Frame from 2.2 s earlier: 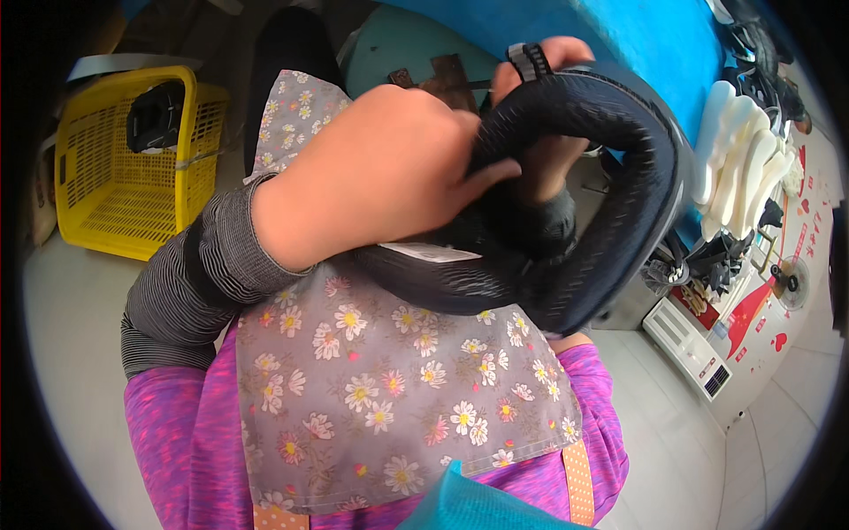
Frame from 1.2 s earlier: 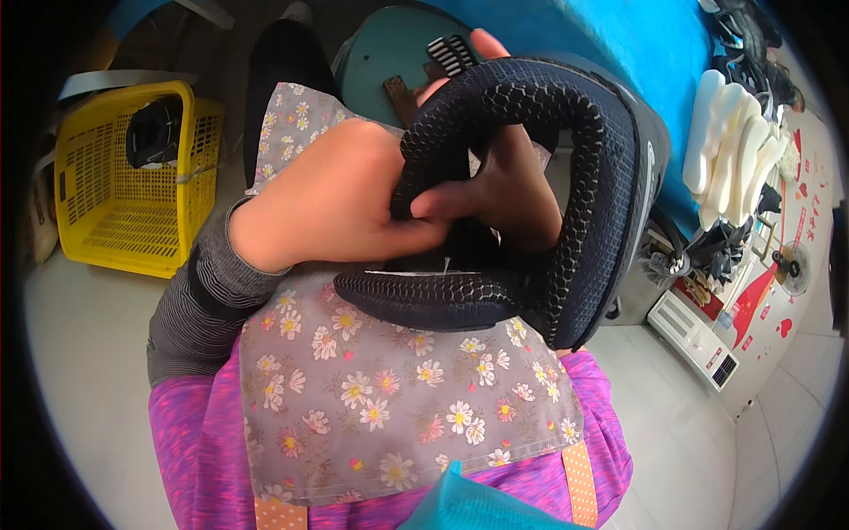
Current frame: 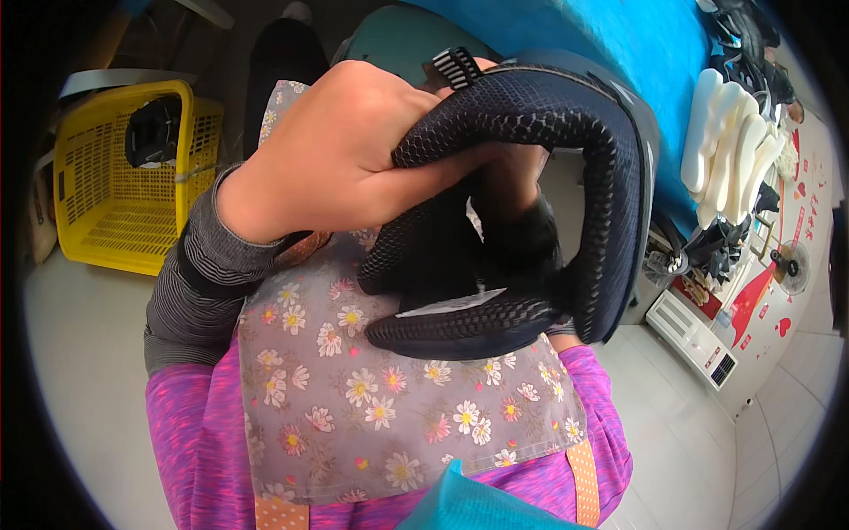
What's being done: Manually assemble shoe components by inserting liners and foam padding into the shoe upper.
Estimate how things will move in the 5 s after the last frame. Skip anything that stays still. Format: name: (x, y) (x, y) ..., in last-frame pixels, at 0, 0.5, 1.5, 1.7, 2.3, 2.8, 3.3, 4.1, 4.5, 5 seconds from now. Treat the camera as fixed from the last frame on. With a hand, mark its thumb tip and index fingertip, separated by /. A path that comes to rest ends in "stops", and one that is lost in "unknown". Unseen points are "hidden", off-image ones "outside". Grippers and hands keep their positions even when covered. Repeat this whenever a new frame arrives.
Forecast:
black shoe upper with padded mesh collar: (544, 212) (541, 201) (584, 166) (580, 197) (572, 172) (525, 157) (432, 117) (508, 74) (526, 97) (558, 124)
left hand: (451, 143)/(457, 135) (441, 142)/(424, 125) (453, 138)/(443, 123) (447, 122)/(446, 104) (453, 135)/(456, 135) (418, 79)/(414, 61) (453, 47)/(499, 32) (375, 62)/(397, 13) (393, 70)/(402, 27) (440, 40)/(452, 11)
right hand: (498, 70)/(448, 76) (582, 101)/(577, 66) (537, 45)/(508, 38) (544, 53)/(515, 45) (552, 110)/(519, 92) (524, 102)/(483, 83) (458, 56)/(473, 53) (584, 74)/(552, 19) (524, 38)/(506, 5) (562, 39)/(557, 16)

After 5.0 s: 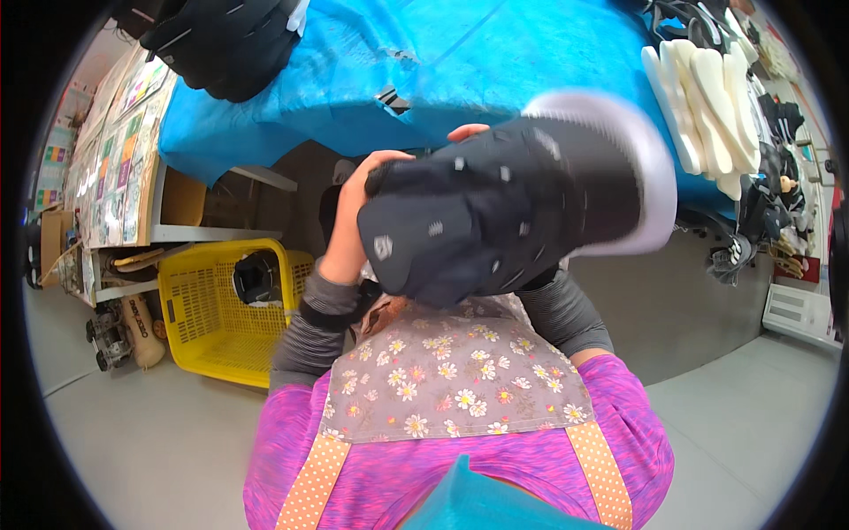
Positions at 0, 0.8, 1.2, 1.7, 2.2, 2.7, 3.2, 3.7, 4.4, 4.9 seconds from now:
black shoe upper with padded mesh collar: (504, 205) (324, 168) (277, 177) (340, 205) (345, 190) (343, 160) (430, 78) (485, 127) (391, 102) (112, 47)
left hand: (406, 191)/(407, 167) (343, 171)/(364, 157) (345, 157)/(389, 149) (360, 187)/(395, 186) (389, 214)/(400, 200) (369, 224)/(364, 201) (356, 178)/(338, 115) (434, 180)/(377, 136) (345, 187)/(308, 151) unknown
right hand: (466, 151)/(461, 134) (411, 106)/(420, 127) (425, 135)/(436, 119) (382, 109)/(382, 80) (388, 58)/(402, 44) (470, 42)/(482, 35) (492, 122)/(478, 79) (455, 157)/(424, 125) (413, 159)/(404, 182) (504, 182)/(502, 196)

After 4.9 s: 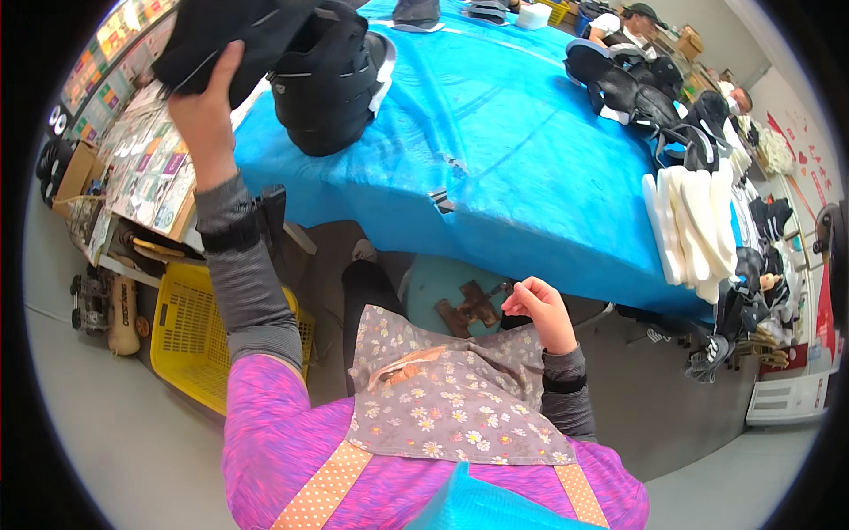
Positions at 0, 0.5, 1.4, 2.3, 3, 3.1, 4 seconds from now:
black shoe upper with padded mesh collar: (239, 37) (314, 17) (342, 44) (321, 33) stops
left hand: (242, 50)/(214, 35) outside outside (426, 146)/(420, 131) stops
right hand: (517, 283)/(513, 294) (518, 291)/(513, 300) (511, 267)/(506, 278) (599, 108)/(594, 105) (585, 100)/(590, 100) (580, 99)/(589, 99) (589, 101)/(607, 109)

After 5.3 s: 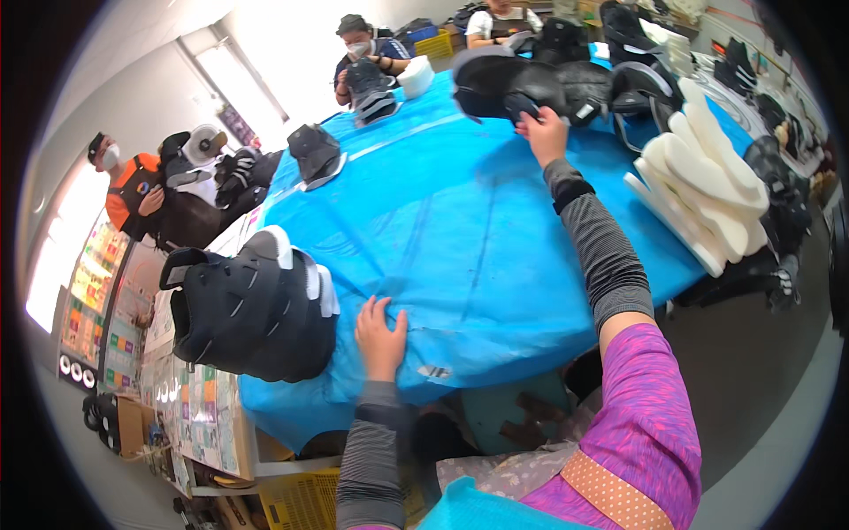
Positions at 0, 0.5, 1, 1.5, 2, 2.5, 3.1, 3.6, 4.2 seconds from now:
inside-out black shoe upper: (511, 87) (408, 143) (465, 375) (665, 367) (771, 361) (761, 337) (654, 305) (554, 299) (558, 288)
inside-out black shoe upper: (584, 90) (531, 201) (494, 208) (466, 214) (487, 141) (471, 109) (426, 209) stops
left hand: (403, 312)/(388, 298) (400, 299)/(386, 289) (513, 338)/(509, 335) (476, 248)/(460, 223) (417, 171)/(419, 165) (450, 130)/(445, 129) (458, 237)/(446, 227) (516, 330)/(471, 286) (490, 309)/(460, 277)
right hand: (522, 109)/(527, 113) (538, 44)/(534, 43) (629, 221)/(602, 186) (786, 316)/(791, 302) unknown

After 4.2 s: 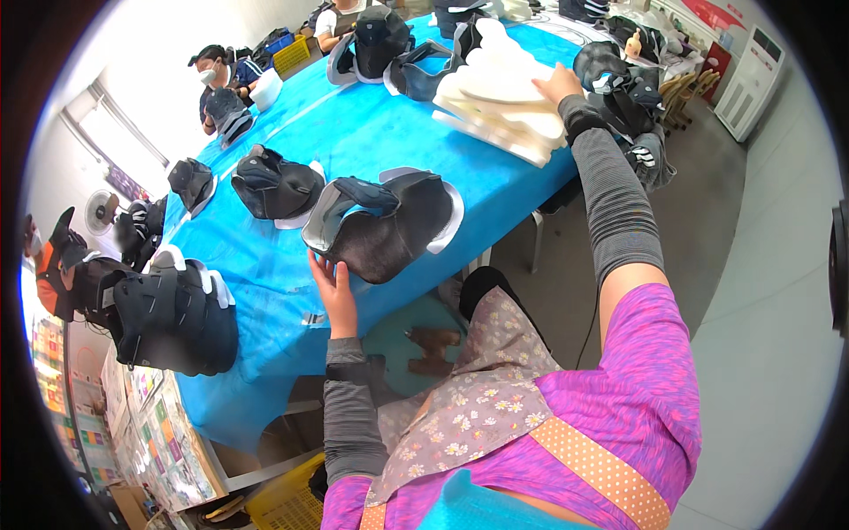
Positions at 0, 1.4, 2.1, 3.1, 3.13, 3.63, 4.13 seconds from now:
white wavy foam pad: (520, 66) (340, 335) (372, 375) (381, 370) (380, 370) (375, 356) (265, 287)
left hand: (339, 260)/(310, 244) (306, 335)/(251, 330) (344, 405)/(364, 319) unknown
right hand: (527, 73)/(550, 64) (461, 292)/(451, 265) (426, 349)/(409, 317) (417, 348)/(413, 316) (416, 348)/(411, 315) (426, 331)/(413, 302) (350, 203)/(336, 184)

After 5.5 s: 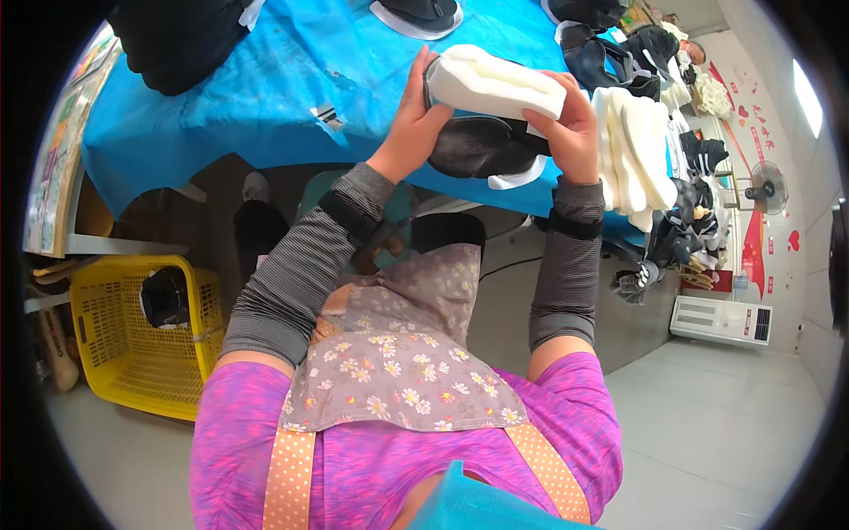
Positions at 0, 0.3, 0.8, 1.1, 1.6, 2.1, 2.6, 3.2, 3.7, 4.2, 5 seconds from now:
inside-out black shoe upper: (484, 139) (484, 139) (483, 140) (480, 135) (477, 131) (468, 121) (463, 122) (465, 118) (475, 117) (466, 116) (472, 120)
white wavy foam pad: (494, 86) (494, 92) (488, 91) (476, 81) (465, 82) (454, 68) (444, 62) (457, 57) stops
right hand: (527, 108)/(535, 71) (522, 111)/(524, 76) (515, 107)/(516, 74) (500, 97)/(506, 61) (491, 97)/(493, 66) (501, 61)/(482, 65) (477, 61)/(479, 58) (493, 54)/(497, 65) (492, 75)/(481, 68) (485, 64)/(484, 60) (479, 77)/(477, 69)

